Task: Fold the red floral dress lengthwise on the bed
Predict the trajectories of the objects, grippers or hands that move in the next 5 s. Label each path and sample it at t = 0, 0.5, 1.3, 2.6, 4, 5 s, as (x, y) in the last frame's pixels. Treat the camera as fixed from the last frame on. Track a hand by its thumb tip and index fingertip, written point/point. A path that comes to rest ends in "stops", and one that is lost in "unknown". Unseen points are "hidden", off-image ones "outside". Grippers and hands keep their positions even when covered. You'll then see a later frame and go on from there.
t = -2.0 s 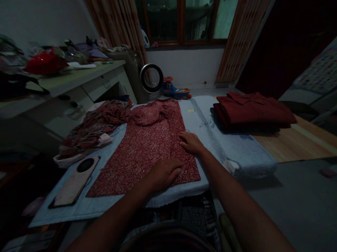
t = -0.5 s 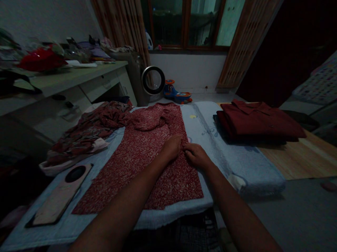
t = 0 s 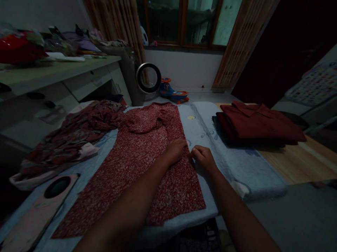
red floral dress: (145, 155) (144, 155) (146, 154) (146, 154) (148, 150) (147, 147)
left hand: (183, 148)/(189, 146) (184, 153)/(188, 145) (188, 158)/(187, 146) (185, 152)/(183, 141) (171, 130)/(170, 128) (180, 133)/(178, 125)
right hand: (193, 150)/(191, 156) (188, 153)/(191, 142) (182, 136)/(189, 126) (179, 132)/(180, 125) (175, 134)/(173, 128) (184, 124)/(182, 122)

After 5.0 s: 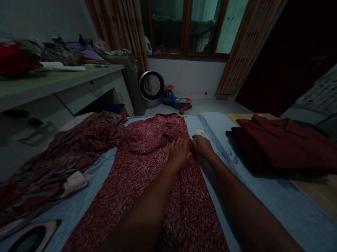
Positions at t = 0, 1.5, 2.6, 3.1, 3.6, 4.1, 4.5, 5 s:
red floral dress: (151, 170) (153, 164) stops
right hand: (194, 141)/(191, 137) (181, 130)/(179, 125) (178, 125)/(177, 121) (180, 123)/(178, 122) (181, 123)/(182, 122) (185, 126)/(184, 126) (184, 142)/(182, 135) (185, 142)/(183, 134)

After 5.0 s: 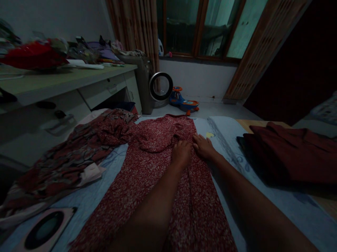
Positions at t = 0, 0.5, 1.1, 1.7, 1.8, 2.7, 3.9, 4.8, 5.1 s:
red floral dress: (162, 164) (161, 167) (161, 174) (159, 184) (159, 186) (159, 189) (160, 191) stops
left hand: (189, 149)/(191, 148) (187, 151)/(189, 148) (192, 159)/(193, 154) (199, 206)/(202, 193) (201, 215)/(202, 198) (201, 222)/(202, 202) (198, 222)/(202, 215) (198, 224)/(202, 219) (197, 223)/(202, 218)
right hand: (193, 144)/(192, 136) (193, 152)/(193, 143) (199, 181)/(196, 165) (210, 203)/(204, 183) (209, 205)/(201, 185) (209, 199)/(206, 180) (205, 214)/(198, 193) (207, 225)/(200, 202) (210, 231)/(204, 205)

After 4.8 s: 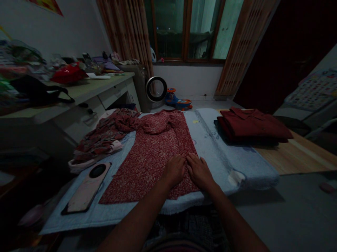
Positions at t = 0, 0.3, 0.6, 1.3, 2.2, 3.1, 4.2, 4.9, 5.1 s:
left hand: (183, 166)/(186, 163) (183, 166)/(186, 163) (185, 165)/(186, 165) (187, 177)/(190, 167) (192, 185)/(191, 168) stops
right hand: (189, 166)/(186, 157) (191, 169)/(188, 158) (195, 170)/(191, 160) (196, 171)/(191, 161) (197, 177)/(193, 164) (197, 183)/(198, 165) (199, 183)/(199, 166) (207, 179)/(200, 165) (198, 172)/(197, 158)

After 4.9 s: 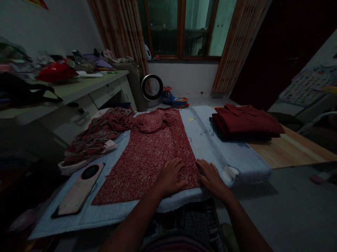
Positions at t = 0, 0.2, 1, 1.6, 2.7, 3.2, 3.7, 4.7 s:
left hand: (185, 183)/(186, 166) (185, 183)/(185, 165) (184, 176)/(184, 163) (182, 175)/(183, 164) (181, 177)/(183, 164) (178, 174)/(182, 161) (143, 130)/(142, 126) (144, 121)/(145, 118)
right hand: (202, 176)/(195, 162) (193, 169)/(192, 156) (196, 164)/(192, 155) (189, 165)/(186, 154) (177, 136)/(176, 133) (174, 138)/(173, 132) (175, 134)/(174, 130) (176, 136)/(175, 131)

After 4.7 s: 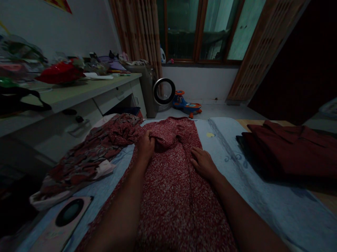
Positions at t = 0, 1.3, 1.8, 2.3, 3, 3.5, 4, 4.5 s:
left hand: (152, 137)/(154, 133) (144, 155)/(142, 144) (125, 131)/(125, 129) (125, 136)/(117, 137) (156, 148)/(159, 144) (157, 142)/(159, 139) (163, 147)/(166, 144) (161, 147)/(164, 141)
right hand: (192, 159)/(190, 151) (188, 149)/(189, 150) (183, 144)/(181, 141) (185, 143)/(182, 142) (186, 143)/(184, 143) (185, 142)/(184, 143) (186, 141)/(185, 141) (186, 140)/(185, 141)

